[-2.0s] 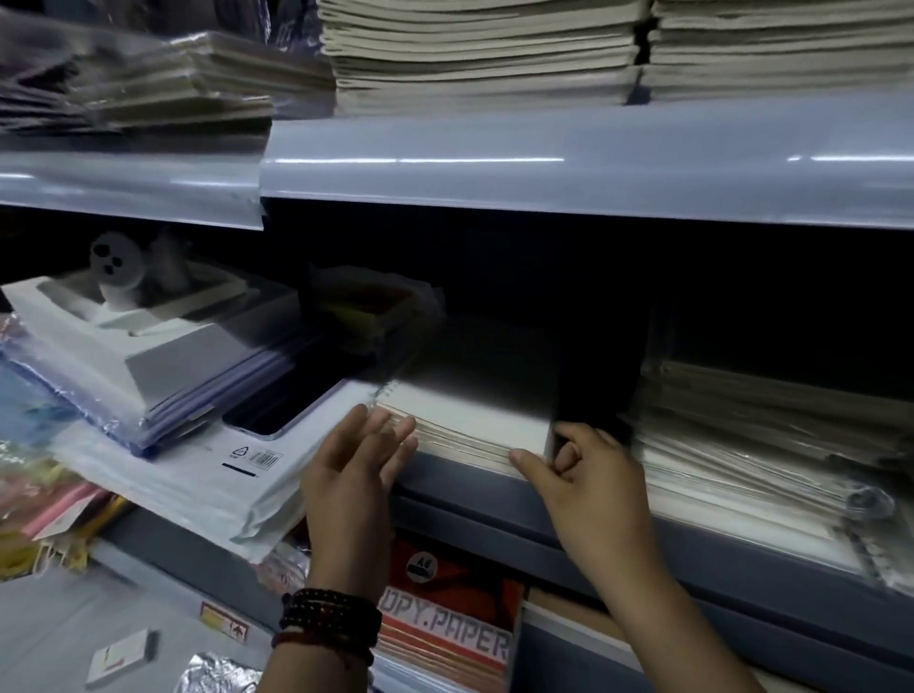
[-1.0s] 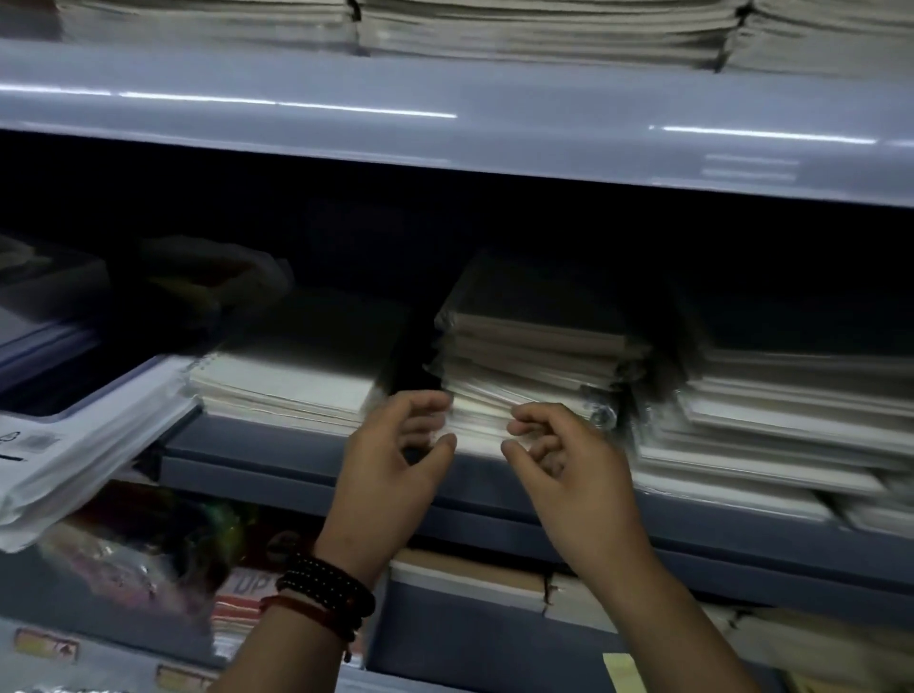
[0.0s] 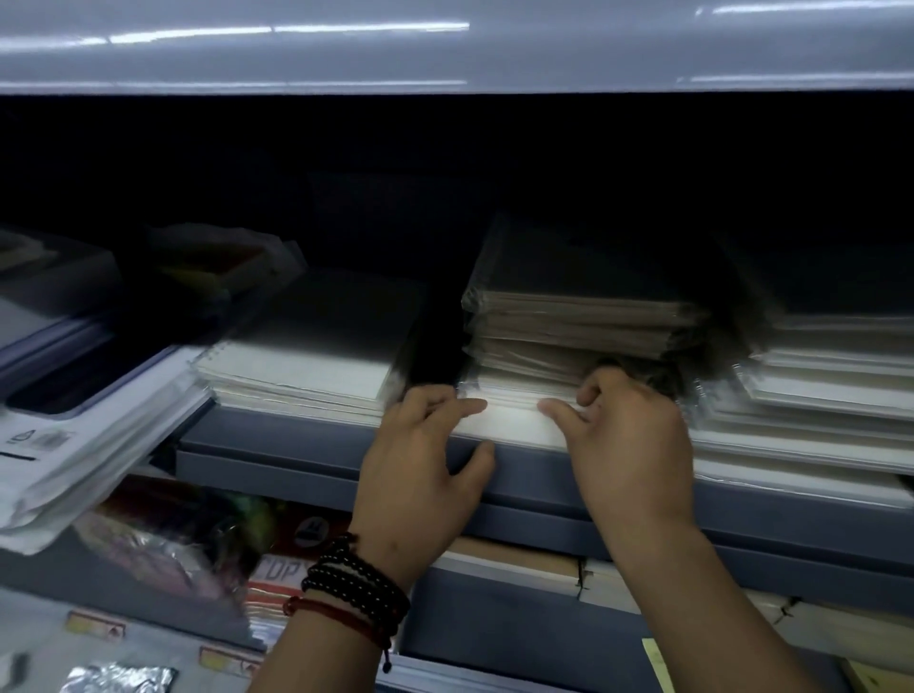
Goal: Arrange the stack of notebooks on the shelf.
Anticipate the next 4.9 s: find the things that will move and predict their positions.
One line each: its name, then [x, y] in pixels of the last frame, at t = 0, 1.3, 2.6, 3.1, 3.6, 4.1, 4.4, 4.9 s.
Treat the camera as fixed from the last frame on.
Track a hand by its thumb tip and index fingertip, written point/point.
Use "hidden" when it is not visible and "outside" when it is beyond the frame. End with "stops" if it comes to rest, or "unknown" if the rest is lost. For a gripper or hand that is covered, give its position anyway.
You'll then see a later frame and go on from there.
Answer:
white spiral notebook in clear wrap: [511, 426] [512, 429] [550, 458] [536, 473] [568, 509] [579, 513] [616, 552] [591, 578]
left hand: [488, 441]/[482, 402] [489, 418]/[491, 393] [483, 418]/[512, 420] [481, 429]/[509, 419] [486, 432]/[506, 418] [491, 434]/[508, 418] [483, 429]/[501, 422] [488, 430]/[513, 413]
right hand: [544, 398]/[580, 401] [503, 462]/[511, 417] [477, 522]/[545, 460] [509, 552]/[537, 444] [528, 671]/[542, 547] [643, 538]/[623, 564] [644, 569]/[639, 603] [627, 550]/[605, 546]

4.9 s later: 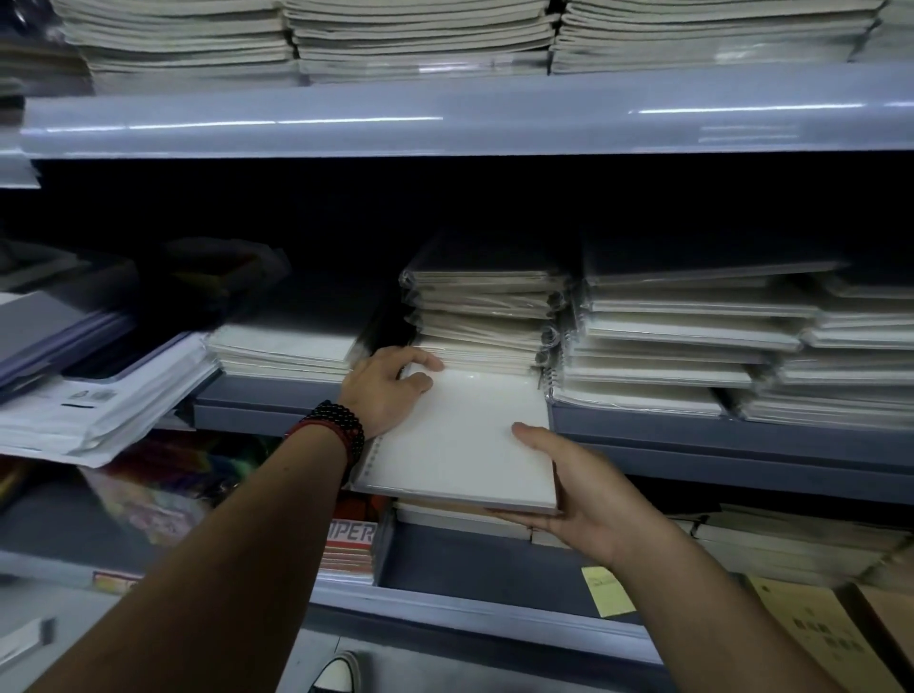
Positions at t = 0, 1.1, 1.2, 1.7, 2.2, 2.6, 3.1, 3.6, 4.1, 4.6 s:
white spiral notebook in clear wrap: [461, 433] [469, 469] [470, 469] [469, 471] [450, 486] [442, 432] [456, 418] [411, 417] [387, 382] [336, 348]
left hand: [427, 378]/[445, 365] [435, 381]/[444, 369] [437, 387]/[446, 370] [405, 456]/[422, 453] [371, 478]/[390, 466] [349, 424]/[371, 412] [333, 429]/[347, 377] [313, 437]/[296, 370] [295, 423]/[337, 407] [253, 449]/[262, 448]
right hand: [504, 435]/[499, 443] [518, 457]/[504, 470] [519, 458]/[503, 473] [515, 461]/[506, 466] [508, 477]/[495, 472] [519, 416]/[523, 430] [557, 412]/[538, 376] [536, 397]/[524, 366] [457, 451]/[464, 413] [389, 399]/[398, 369]

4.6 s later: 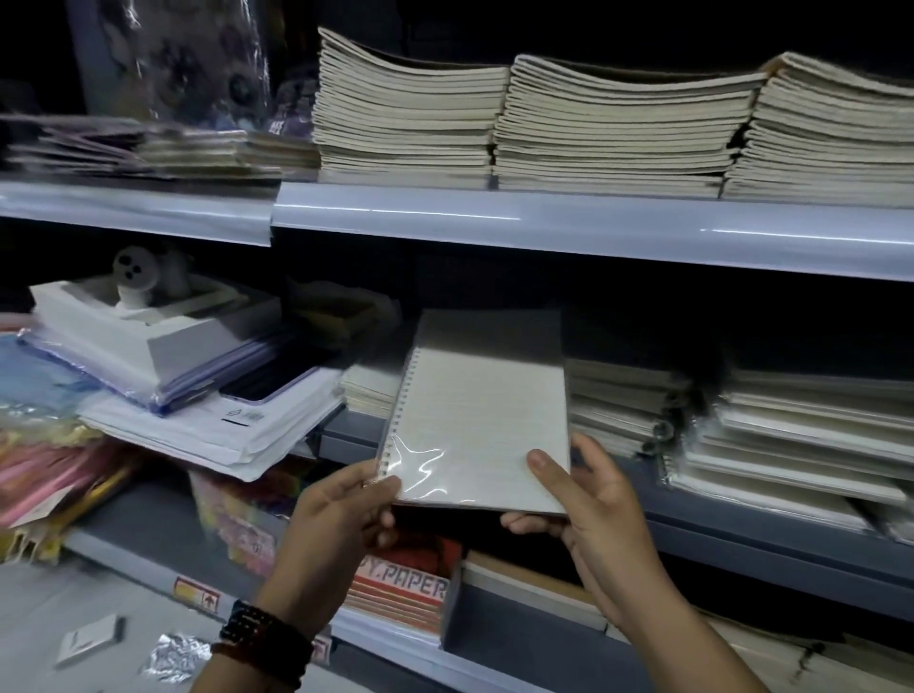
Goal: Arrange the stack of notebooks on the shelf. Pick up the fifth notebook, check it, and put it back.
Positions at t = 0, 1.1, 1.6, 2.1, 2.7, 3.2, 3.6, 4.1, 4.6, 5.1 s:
white spiral notebook in clear wrap: [481, 404] [410, 351] [413, 356] [422, 363] stops
wrapped white spiral notebook with black cord: [828, 354] [828, 354] [828, 354] [828, 354] [828, 354] [828, 354] [828, 354] [812, 369] [770, 396] [679, 461]
left hand: [399, 487]/[409, 488] [328, 352]/[319, 344] [336, 365]/[336, 356] [406, 378]/[402, 359] [558, 452]/[557, 425] [691, 464]/[683, 439] [736, 399]/[742, 374] [744, 393]/[756, 382] [708, 374]/[695, 375] [627, 462]/[632, 440]
right hand: [532, 460]/[534, 431] [427, 389]/[457, 361] [432, 398]/[455, 366] [475, 415]/[487, 381] [683, 496]/[684, 453] [870, 506]/[872, 461] outside outside outside/[913, 457] [794, 488]/[795, 514]

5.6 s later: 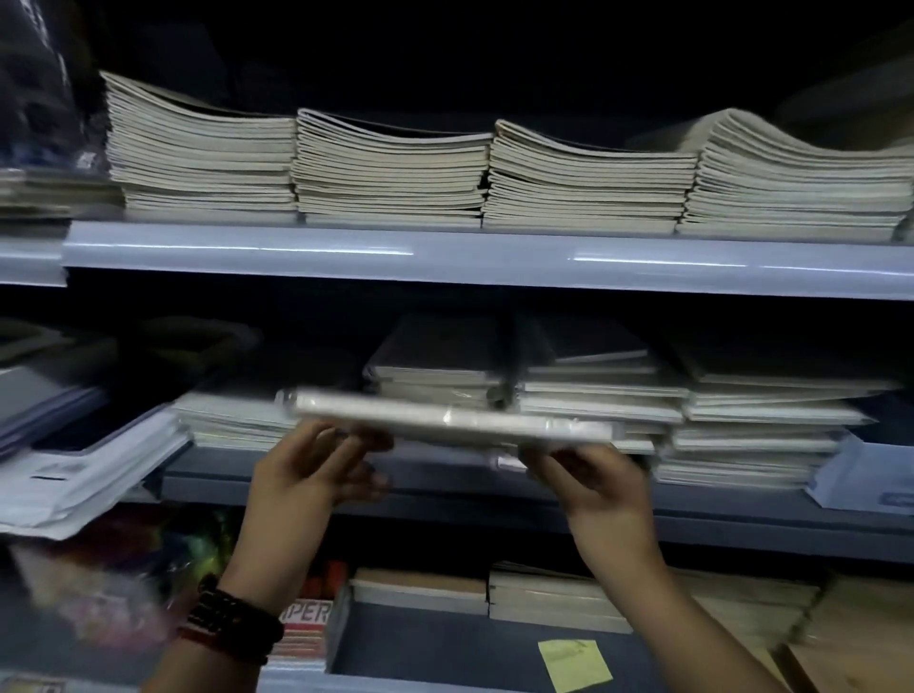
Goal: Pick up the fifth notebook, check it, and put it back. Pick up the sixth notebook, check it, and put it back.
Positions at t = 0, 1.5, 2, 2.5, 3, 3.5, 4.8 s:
wrapped white spiral notebook with black cord: [454, 421] [409, 413] [279, 395] [250, 395] [262, 384] stops
white spiral notebook in clear wrap: hidden hidden hidden hidden hidden [573, 375] [605, 381]
left hand: [360, 440]/[366, 428] [332, 483]/[342, 470] [180, 438]/[185, 431] [146, 414]/[133, 408] [182, 421]/[159, 388] [287, 494]/[293, 473] [572, 394]/[566, 378]
right hand: [522, 445]/[528, 452] [447, 461]/[458, 407] [304, 442]/[319, 393] [259, 422]/[307, 392] [285, 416]/[312, 395] [420, 454]/[415, 429] [624, 384]/[615, 391]

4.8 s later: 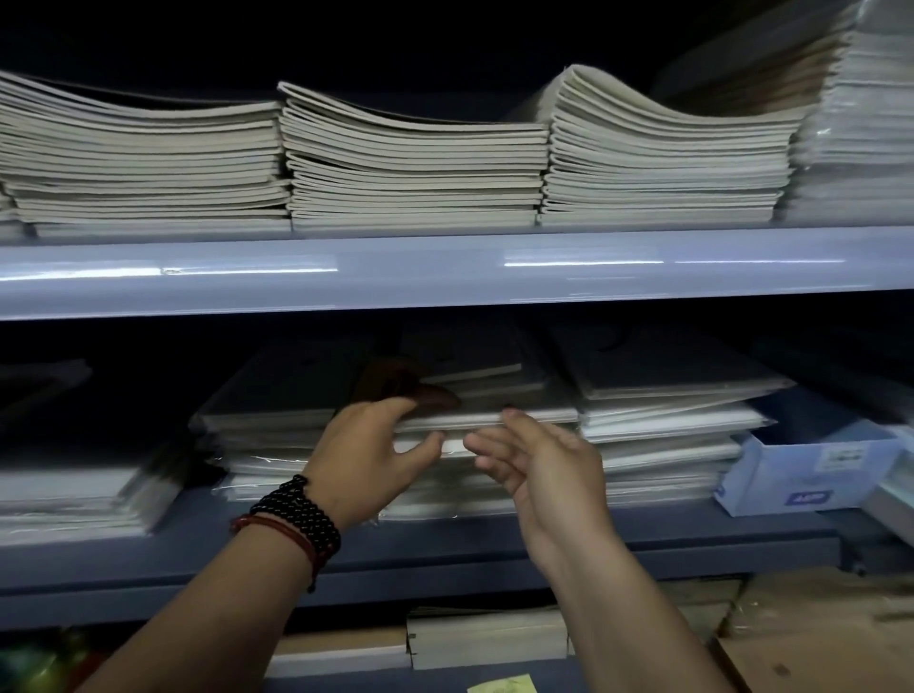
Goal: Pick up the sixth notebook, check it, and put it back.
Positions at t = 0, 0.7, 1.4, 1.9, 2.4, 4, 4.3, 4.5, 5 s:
white spiral notebook in clear wrap: [478, 412] [509, 438] [517, 467] [520, 504] [502, 547] [267, 564] [245, 554] [258, 535] [277, 497]
left hand: [444, 430]/[444, 406] [443, 439]/[462, 394] [435, 443]/[466, 399] [403, 434]/[452, 386] [399, 534]/[408, 509] outside/[92, 517] outside/[102, 509] [60, 598]/[97, 492] [109, 569]/[151, 504]
right hand: [502, 412]/[494, 420] [579, 460]/[559, 463] [583, 436]/[561, 445] [588, 492]/[576, 483] [576, 527]/[561, 516] unknown

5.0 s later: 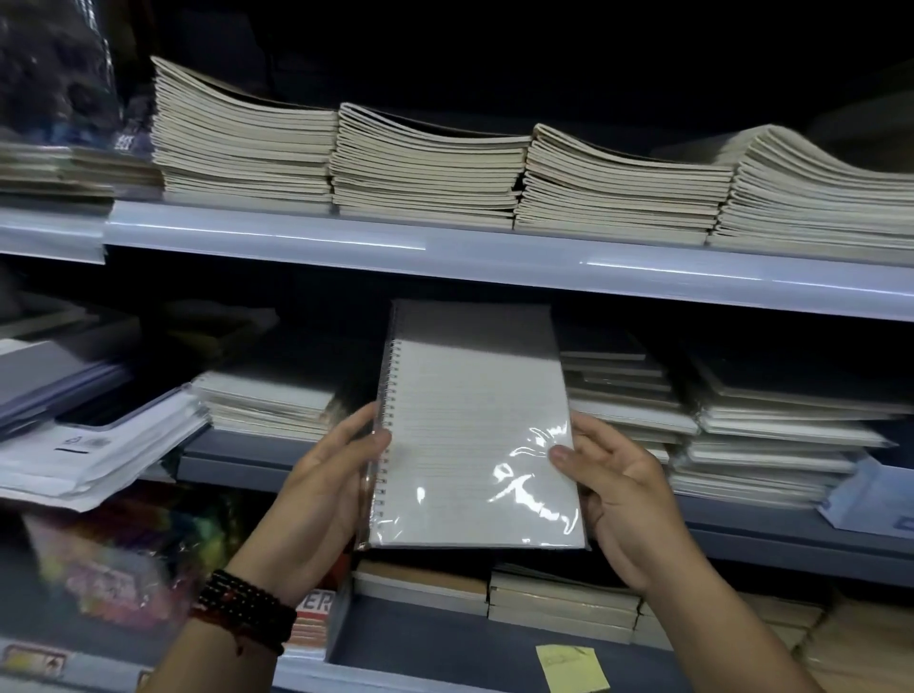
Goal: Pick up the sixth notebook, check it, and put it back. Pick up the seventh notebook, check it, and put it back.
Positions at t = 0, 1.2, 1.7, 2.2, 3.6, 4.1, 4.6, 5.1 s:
white spiral notebook in clear wrap: [474, 421] [282, 388] [281, 368] stops
wrapped white spiral notebook with black cord: hidden hidden hidden [576, 390] [599, 414] [619, 433] [619, 434] [628, 452]
left hand: [393, 438]/[395, 408] [174, 427]/[171, 423] [215, 409]/[190, 372] [261, 454]/[265, 438] [544, 429]/[585, 400] [522, 417]/[577, 388] [542, 410]/[579, 388] [560, 416]/[582, 393]
right hand: [552, 455]/[553, 416] [314, 424]/[333, 396] [295, 399]/[321, 405] [354, 438]/[358, 412] [638, 440]/[631, 424] [722, 444]/[726, 468] [683, 447]/[675, 455] [673, 437]/[660, 449]

